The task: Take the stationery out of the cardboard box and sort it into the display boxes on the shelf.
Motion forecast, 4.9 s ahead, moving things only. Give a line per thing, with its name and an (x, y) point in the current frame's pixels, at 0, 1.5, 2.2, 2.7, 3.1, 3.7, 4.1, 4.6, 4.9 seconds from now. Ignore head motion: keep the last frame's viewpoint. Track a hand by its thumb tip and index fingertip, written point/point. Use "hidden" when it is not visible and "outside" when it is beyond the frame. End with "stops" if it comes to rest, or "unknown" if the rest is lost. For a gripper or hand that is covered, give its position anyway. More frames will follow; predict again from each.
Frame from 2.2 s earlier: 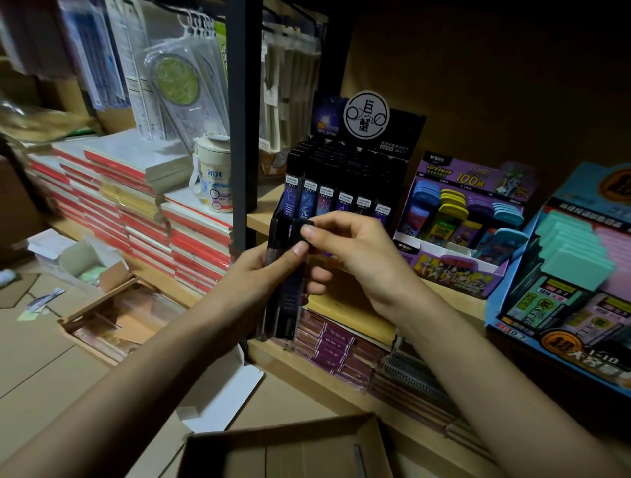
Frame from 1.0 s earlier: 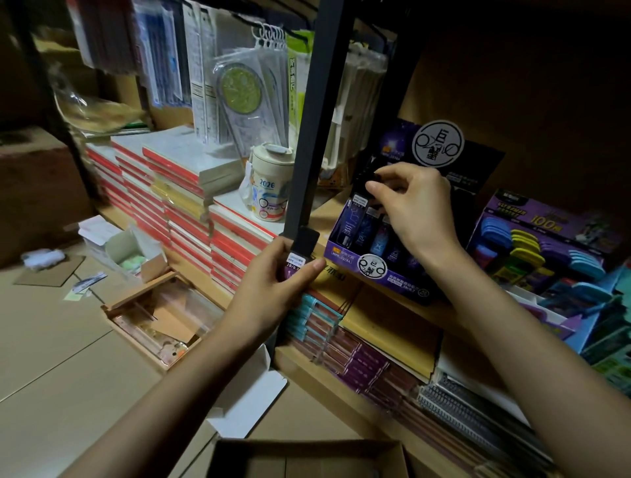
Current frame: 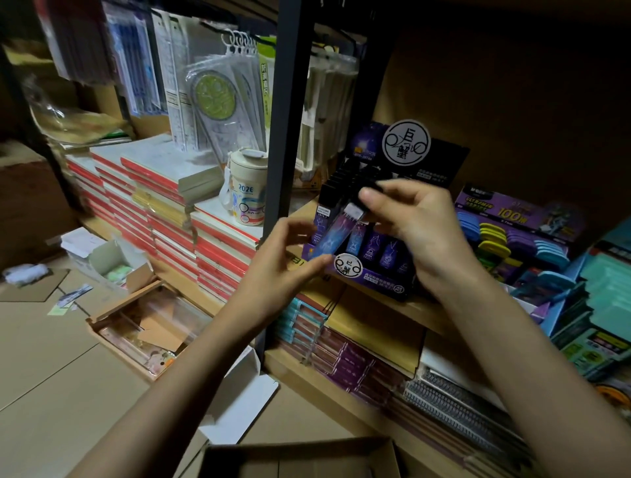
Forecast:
left hand: (335, 256)/(321, 227) (308, 415)/(300, 399) outside outside outside outside outside outside outside
right hand: (359, 193)/(360, 188) (389, 376)/(384, 358) outside outside outside outside outside outside outside

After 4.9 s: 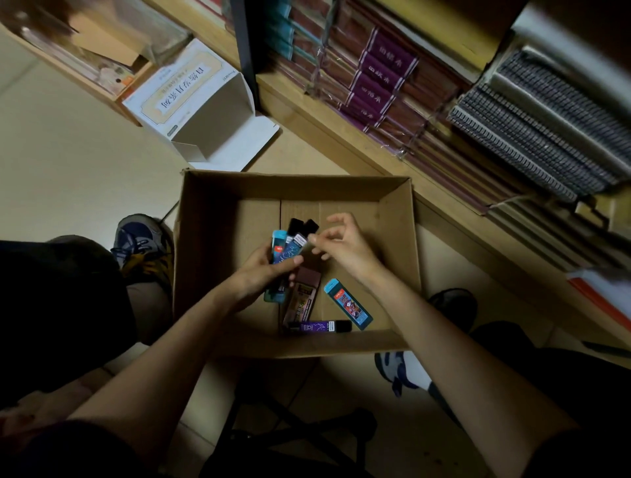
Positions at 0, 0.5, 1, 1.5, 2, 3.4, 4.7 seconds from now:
dark blue lead tube with black cap: (294, 246) (273, 247) (301, 179) outside hidden hidden hidden
dark red lead tube with black cap: (291, 235) (267, 239) (286, 183) hidden hidden hidden hidden
teal lead case with red cartoon label: (348, 304) (337, 295) (360, 219) hidden hidden hidden hidden
teal lead case with red cartoon label: (277, 264) (257, 270) (270, 221) hidden hidden hidden hidden
left hand: (301, 263)/(299, 250) (280, 263)/(275, 255) (301, 194)/(297, 186) outside unknown
right hand: (311, 238)/(323, 222) (338, 296)/(344, 286) (351, 202)/(359, 188) unknown

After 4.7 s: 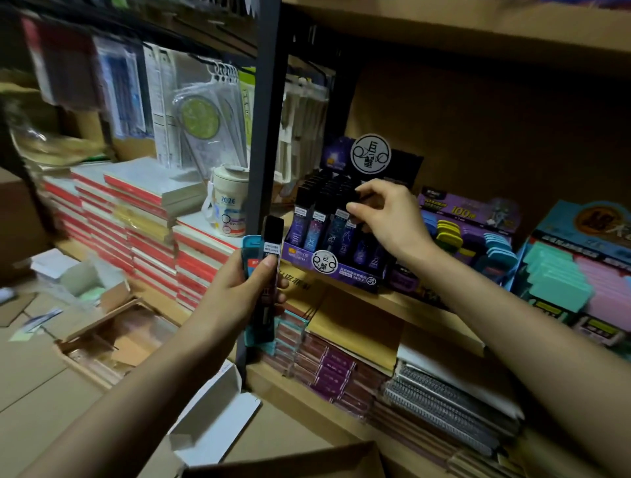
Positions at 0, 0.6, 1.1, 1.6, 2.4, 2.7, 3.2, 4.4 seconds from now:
dark red lead tube with black cap: (269, 264) (278, 265) (333, 230) (348, 239) stops
teal lead case with red cartoon label: (253, 286) (258, 288) (267, 291) (276, 287) (354, 285) (455, 263) (509, 259) hidden
left hand: (274, 255)/(282, 253) (282, 262)/(288, 256) (280, 255)/(291, 254) (288, 260)/(295, 252) (373, 264)/(378, 258) (437, 285)/(426, 258) (442, 305)/(446, 267) outside
right hand: (347, 202)/(348, 193) (324, 219)/(334, 234) (363, 194)/(367, 186) (368, 206)/(368, 199) (366, 243)/(363, 239) (476, 236)/(477, 226) (530, 236)/(526, 230) outside

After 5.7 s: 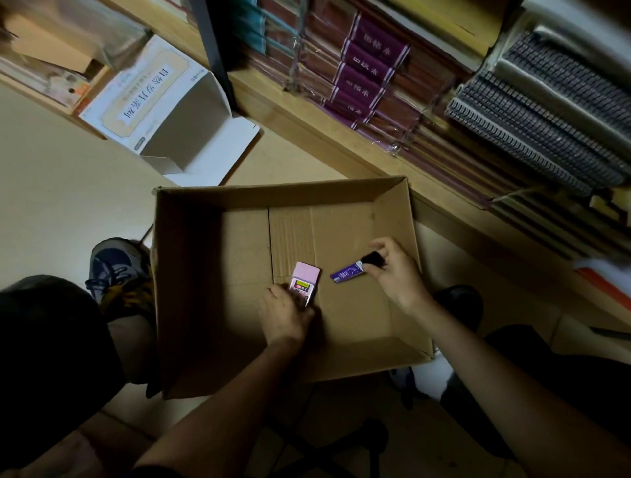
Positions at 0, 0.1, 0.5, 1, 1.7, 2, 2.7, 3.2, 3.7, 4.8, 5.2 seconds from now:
purple lead tube with black cap: (356, 268) (356, 262) (355, 252) (622, 79) hidden hidden hidden hidden hidden hidden hidden
wide pink lead case: (302, 287) (304, 282) (280, 229) (318, 46) hidden hidden hidden hidden hidden hidden hidden
left hand: (309, 307)/(281, 292) (309, 304)/(282, 290) (292, 246)/(277, 233) (320, 66)/(324, 44) unknown
right hand: (363, 266)/(365, 248) (362, 263)/(362, 251) (369, 232)/(372, 218) outside unknown

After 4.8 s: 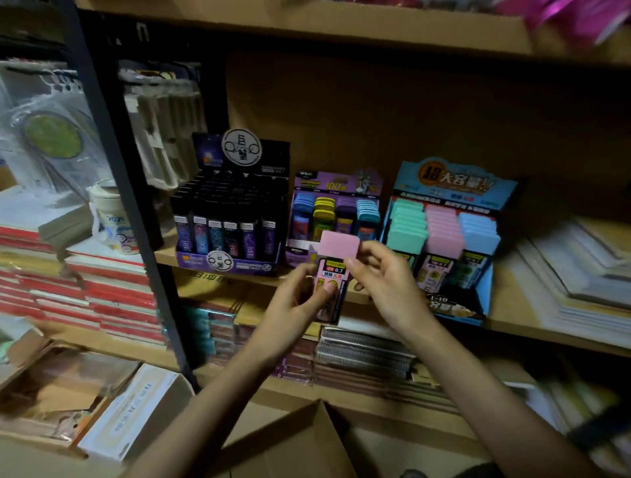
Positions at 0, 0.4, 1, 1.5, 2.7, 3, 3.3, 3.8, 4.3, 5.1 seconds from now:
wide pink lead case: (332, 275) (471, 253) (440, 271) (446, 263) stops
left hand: (335, 285)/(336, 271) (391, 299)/(362, 261) (394, 297)/(375, 269) (417, 296)/(392, 249) (415, 210)/(398, 195) (415, 212)/(400, 192) (405, 210)/(395, 194) (313, 224)/(314, 203) (312, 214)/(305, 194) (204, 226)/(197, 209)
right hand: (342, 257)/(338, 249) (484, 244)/(485, 234) (451, 263)/(447, 254) (475, 262)/(507, 250) (492, 216)/(490, 207) (482, 215)/(480, 206) (448, 201)/(447, 179) (375, 202)/(372, 183) (328, 203)/(328, 191) (259, 241)/(284, 211)

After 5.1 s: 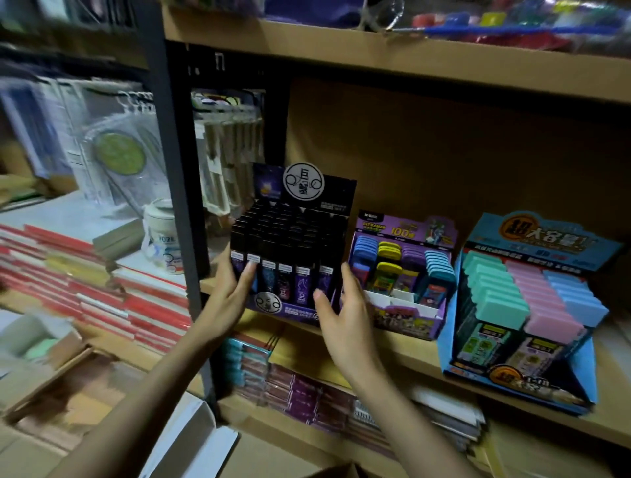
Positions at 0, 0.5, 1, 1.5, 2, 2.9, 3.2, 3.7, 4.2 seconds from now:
left hand: (254, 264)/(248, 242) (242, 216)/(256, 208) (257, 201)/(277, 200) (285, 221)/(292, 203) (319, 252)/(324, 229) (363, 314)/(372, 293) (356, 316)/(366, 300) (377, 337)/(384, 314) (411, 319)/(413, 315)
right hand: (313, 289)/(341, 256) (299, 258)/(342, 236) (315, 220)/(344, 212) (300, 222)/(311, 208) (377, 253)/(376, 235) (387, 246)/(384, 237) (386, 244)/(381, 237) (413, 252)/(407, 235) (494, 306)/(480, 263)

